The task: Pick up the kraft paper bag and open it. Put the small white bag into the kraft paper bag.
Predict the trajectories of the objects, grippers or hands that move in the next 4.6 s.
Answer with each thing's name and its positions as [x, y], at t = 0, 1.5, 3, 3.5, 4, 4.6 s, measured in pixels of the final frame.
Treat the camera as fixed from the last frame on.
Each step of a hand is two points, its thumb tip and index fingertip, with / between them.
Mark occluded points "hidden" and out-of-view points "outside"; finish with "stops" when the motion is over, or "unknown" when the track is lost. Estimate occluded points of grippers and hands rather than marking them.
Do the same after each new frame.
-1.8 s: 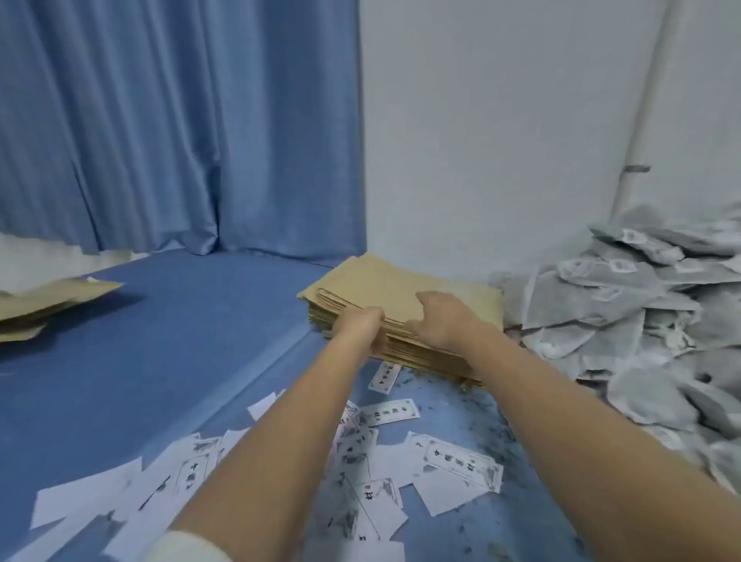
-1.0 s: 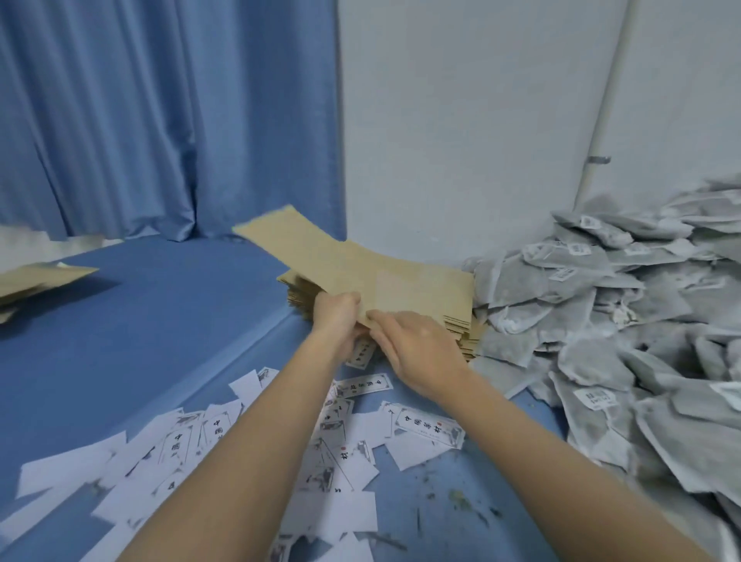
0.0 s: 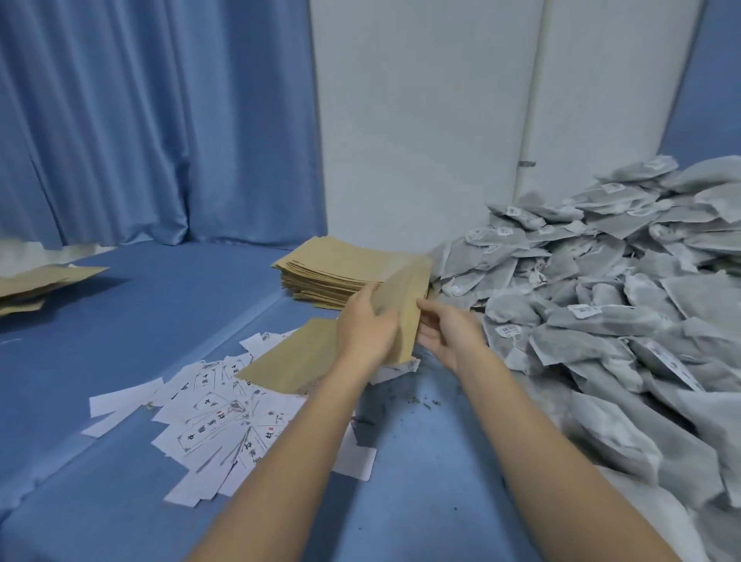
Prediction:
kraft paper bag: [342, 334] [396, 341] hidden [460, 294] [433, 276] [429, 316]
left hand: [388, 303]/[377, 275] [429, 293]/[434, 316] unknown
right hand: [413, 307]/[410, 307] [450, 307]/[443, 317] unknown

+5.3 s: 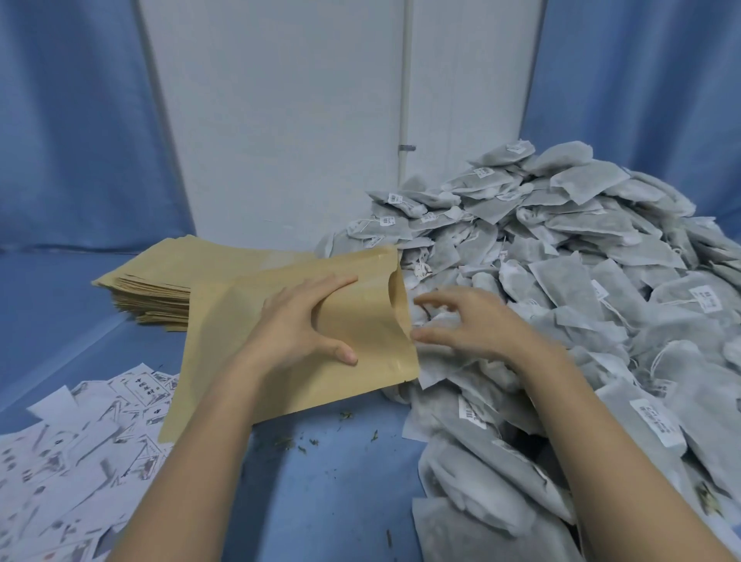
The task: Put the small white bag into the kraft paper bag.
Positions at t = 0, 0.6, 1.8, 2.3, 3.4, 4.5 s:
kraft paper bag: [295, 338] [292, 345] [311, 340] [315, 329] [362, 330] [342, 356]
small white bag: hidden hidden [468, 320] [472, 284] hidden hidden
left hand: [361, 360]/[361, 272] [360, 369]/[362, 283] [377, 378]/[384, 280] [385, 351]/[380, 257] [423, 355]/[428, 269] [409, 368]/[412, 285]
right hand: [408, 332]/[409, 296] [449, 337]/[448, 308] [436, 311]/[440, 303] [498, 260]/[495, 256] [456, 303]/[447, 313] [484, 273]/[481, 298]

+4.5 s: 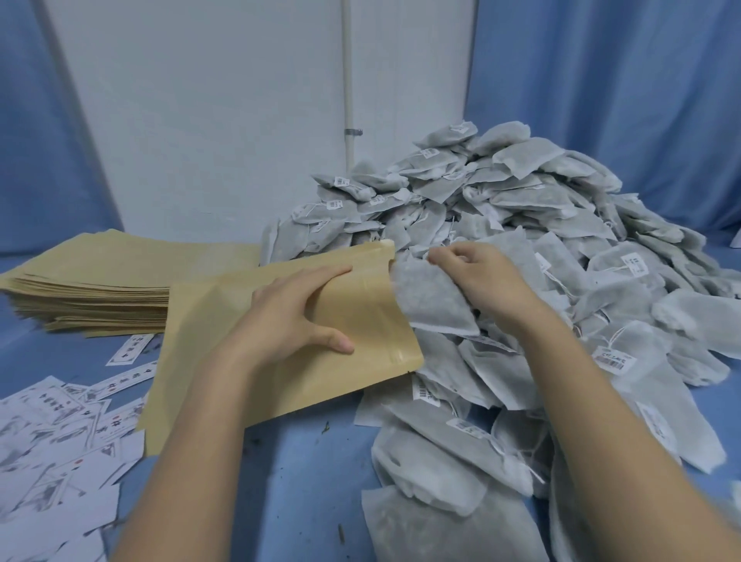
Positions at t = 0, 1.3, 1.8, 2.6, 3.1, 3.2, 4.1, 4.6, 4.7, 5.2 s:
kraft paper bag: [281, 342] [304, 327] [263, 327] [289, 331] [299, 360] [303, 373] [305, 367] [324, 358] [323, 354] [319, 265]
small white bag: hidden [466, 372] [437, 355] [414, 330] hidden hidden hidden hidden hidden hidden
left hand: [356, 349]/[355, 261] [369, 347]/[380, 265] [326, 332]/[335, 254] [352, 357]/[360, 261] [372, 363]/[382, 276] [375, 375]/[387, 289] [362, 361]/[378, 288] [361, 355]/[382, 275] [366, 342]/[384, 254] [322, 250]/[325, 173]
right hand: [429, 244]/[427, 271] [424, 342]/[416, 329] [424, 341]/[427, 331] [398, 275]/[389, 282] [355, 334]/[360, 318] [368, 346]/[380, 323] [475, 317]/[463, 328] [374, 303]/[365, 300] [357, 303]/[340, 291] [322, 224]/[337, 236]

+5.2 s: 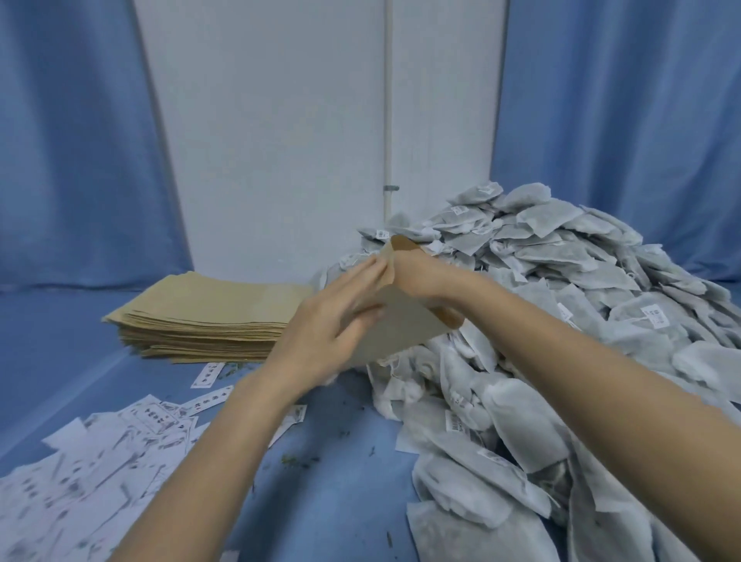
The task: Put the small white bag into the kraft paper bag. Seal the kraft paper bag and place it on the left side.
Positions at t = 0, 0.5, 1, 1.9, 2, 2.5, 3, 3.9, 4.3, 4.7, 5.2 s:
kraft paper bag: [376, 319] [338, 284] [333, 266] [369, 333] [366, 336] [303, 325] [307, 340] [301, 335] [292, 330] [291, 339] [315, 351]
left hand: [381, 309]/[385, 254] [307, 215]/[323, 220] [265, 162]/[283, 167] [272, 207]/[288, 211] [266, 204]/[276, 205] [216, 199]/[219, 226] [226, 218]/[231, 232] [222, 227]/[217, 229] [210, 224]/[205, 220] [203, 234]/[198, 232] [225, 230]/[228, 237]
right hand: [377, 284]/[390, 296] [336, 231]/[339, 247] [335, 130]/[416, 132] [317, 210]/[329, 203] [298, 209]/[313, 209] [240, 212]/[263, 214] [245, 237]/[272, 231] [290, 237]/[325, 229] [317, 232]/[369, 215] [347, 232]/[385, 230] [218, 223]/[278, 226]

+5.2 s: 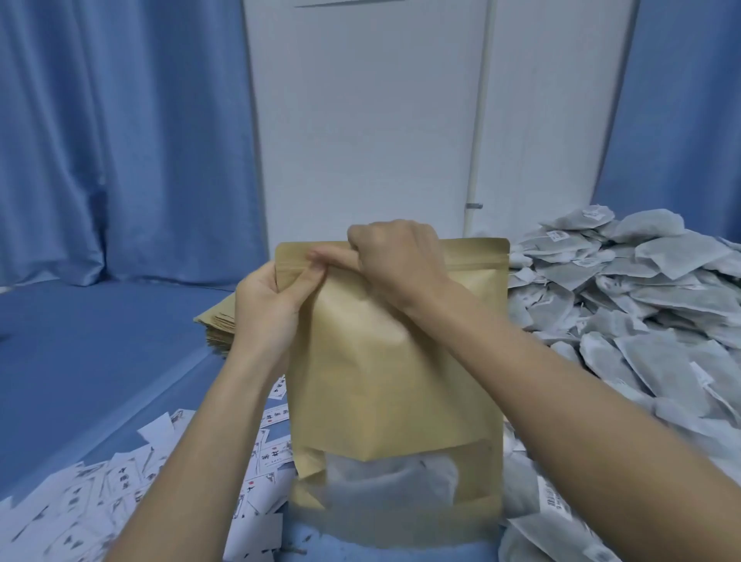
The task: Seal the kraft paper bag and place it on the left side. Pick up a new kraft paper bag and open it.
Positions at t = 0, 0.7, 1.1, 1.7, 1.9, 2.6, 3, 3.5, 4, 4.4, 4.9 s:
kraft paper bag: [396, 388] [373, 341] [369, 337] [143, 250] [105, 310] stops
kraft paper bag: [222, 313] [222, 313] [222, 313] [222, 313] [222, 313] [157, 286] hidden [157, 425] [203, 531] [241, 528] [274, 514]
left hand: [322, 257]/[324, 265] [342, 330]/[327, 307] [313, 301]/[318, 303] [141, 317]/[186, 320] [157, 315]/[177, 325] [240, 326]/[246, 333] [233, 313]/[243, 310] [249, 378]/[279, 315] [349, 353]/[329, 337] [351, 342]/[349, 356] [350, 363]/[356, 388]
right hand: [315, 248]/[374, 255] [444, 190]/[485, 244] [428, 335]/[421, 334] [172, 230]/[175, 255] [177, 271]/[195, 285] [284, 358]/[279, 346] [251, 355]/[236, 333] [362, 301]/[353, 312] [352, 371]/[349, 372] [353, 370]/[343, 373] [359, 389]/[359, 380]

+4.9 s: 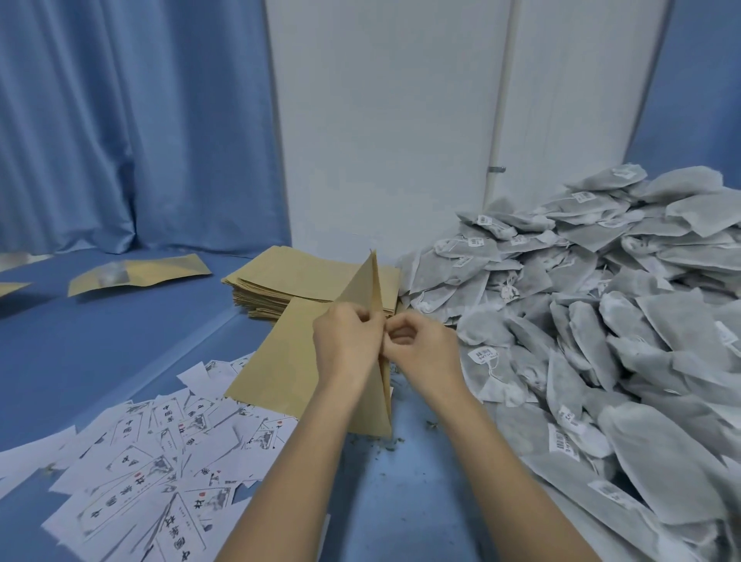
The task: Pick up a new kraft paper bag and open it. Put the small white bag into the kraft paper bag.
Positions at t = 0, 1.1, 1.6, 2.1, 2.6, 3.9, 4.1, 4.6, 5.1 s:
kraft paper bag: [318, 359] [351, 304] [402, 306] [388, 360] [445, 420] [453, 448] [454, 451] [456, 422] [445, 421]
small white bag: hidden hidden hidden hidden [592, 495] [578, 473] [592, 350] hidden hidden
left hand: [371, 313]/[377, 335] [413, 310]/[409, 310] [459, 332]/[472, 277] [417, 381]/[438, 311] [429, 406]/[442, 331] [440, 405]/[457, 336] [438, 404]/[459, 338] [462, 407]/[487, 332] [460, 394]/[484, 327]
right hand: [379, 337]/[379, 329] [411, 320]/[403, 331] unknown

